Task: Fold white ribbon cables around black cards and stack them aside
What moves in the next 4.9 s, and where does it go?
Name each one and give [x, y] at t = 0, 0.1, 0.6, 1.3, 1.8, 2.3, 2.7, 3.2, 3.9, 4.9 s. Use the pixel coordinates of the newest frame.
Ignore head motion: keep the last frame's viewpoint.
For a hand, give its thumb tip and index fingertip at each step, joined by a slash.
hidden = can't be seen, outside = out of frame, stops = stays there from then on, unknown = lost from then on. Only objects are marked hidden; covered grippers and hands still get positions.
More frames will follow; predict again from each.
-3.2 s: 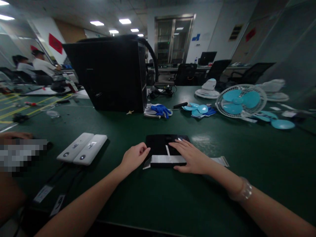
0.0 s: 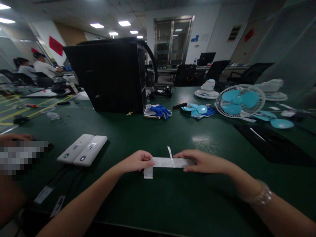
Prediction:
white ribbon cable: [180, 163] [186, 166] [188, 170] [190, 174] [190, 178] [188, 177] [171, 160] [169, 160] [169, 160] [185, 156]
glossy black card: [273, 142] [273, 142] [271, 137] [248, 139] [186, 140] [169, 150] [169, 147] [169, 147] [169, 147] [175, 147]
left hand: [156, 163]/[155, 166] [155, 165]/[154, 167] [156, 168]/[153, 170] [156, 172]/[154, 175] [157, 176]/[156, 175] [157, 173]/[156, 174] [156, 160]/[156, 160] [156, 162]/[157, 159] [155, 162]/[153, 160] [148, 152]/[146, 155]
right hand: [187, 167]/[176, 155] [190, 157]/[183, 145] [248, 133]/[265, 135] [231, 134]/[243, 130] [187, 153]/[181, 136] [179, 169]/[167, 148] [180, 166]/[170, 160] [179, 162]/[170, 159] [179, 165]/[171, 160] [183, 165]/[175, 143]

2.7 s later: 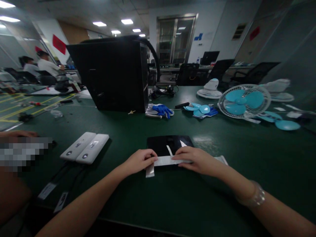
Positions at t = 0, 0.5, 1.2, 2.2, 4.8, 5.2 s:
white ribbon cable: [173, 160] [171, 159] [171, 159] [187, 156] [263, 143] [244, 130]
glossy black card: [171, 147] [171, 147] [171, 147] [177, 147] [280, 143] [280, 143]
left hand: [157, 160]/[158, 160] [158, 162]/[158, 159] [156, 161]/[155, 159] [150, 151]/[148, 154] [151, 153]/[149, 156] [152, 153]/[149, 156]
right hand: [182, 166]/[172, 159] [181, 162]/[172, 159] [180, 165]/[172, 160] [185, 165]/[177, 143] [258, 143]/[261, 143] [249, 136]/[245, 133]

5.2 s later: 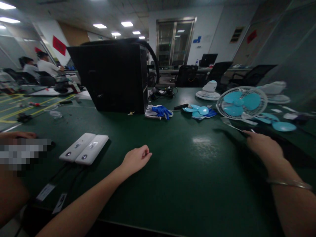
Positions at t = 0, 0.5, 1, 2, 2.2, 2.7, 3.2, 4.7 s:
white ribbon cable: [242, 131] [180, 153] [189, 172] [191, 175] [191, 176] [190, 177] [182, 166] [179, 158]
glossy black card: [279, 145] [279, 145] [279, 145] [250, 139] [215, 135] [171, 150] [169, 148] [169, 148]
left hand: [151, 154]/[148, 156] [151, 147]/[157, 150] [156, 166]/[152, 169] [158, 167]/[152, 173] [158, 171]/[152, 176] [158, 177]/[157, 176] [157, 162]/[157, 163] [151, 148]/[149, 151]
right hand: [246, 137]/[243, 134] [186, 160]/[174, 148] [209, 135]/[211, 125] [233, 137]/[246, 132] [208, 141]/[211, 130] [175, 169]/[167, 148] [176, 157]/[173, 151] [176, 163]/[169, 143]

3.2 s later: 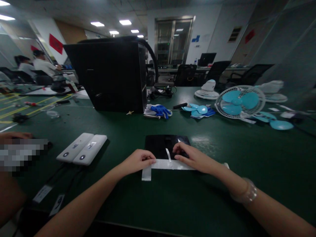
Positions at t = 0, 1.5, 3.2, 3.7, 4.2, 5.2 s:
white ribbon cable: [182, 165] [179, 158] [261, 138] [264, 139] [267, 140] [182, 165]
glossy black card: [168, 147] [168, 148] [276, 141] [278, 142] [281, 144] [281, 144]
left hand: [156, 162]/[156, 163] [150, 148]/[148, 151] [150, 152]/[146, 157] [150, 152]/[146, 157] [150, 152]/[146, 157] [157, 164]/[155, 169]
right hand: [176, 157]/[172, 151] [175, 162]/[168, 142] [254, 137]/[272, 141] unknown

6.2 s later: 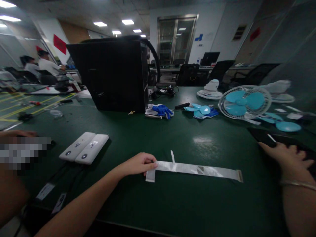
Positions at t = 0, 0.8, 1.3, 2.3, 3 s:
white ribbon cable: [193, 169] [193, 170] [190, 174] [172, 157] [173, 159]
glossy black card: [286, 145] [223, 148] [176, 150] [172, 147] [172, 147]
left hand: [158, 166]/[157, 169] [158, 169]/[158, 170] [158, 175]/[156, 176] [155, 158]/[158, 154] [156, 158]/[158, 154]

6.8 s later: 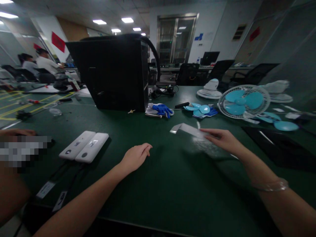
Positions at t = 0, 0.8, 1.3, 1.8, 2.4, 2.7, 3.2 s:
white ribbon cable: [198, 134] [186, 159] [192, 165] [192, 169] [191, 174] [189, 175] [187, 172]
glossy black card: [279, 146] [279, 146] [281, 144] [238, 144] [178, 144] [173, 151] [172, 148]
left hand: [150, 148]/[152, 148] [157, 160]/[158, 160] [158, 163]/[159, 163] [157, 167]/[156, 169] [156, 177]/[155, 176] [156, 176]/[156, 176] [157, 164]/[156, 166]
right hand: [206, 136]/[201, 129] [189, 154]/[179, 145] [253, 135]/[271, 136] unknown

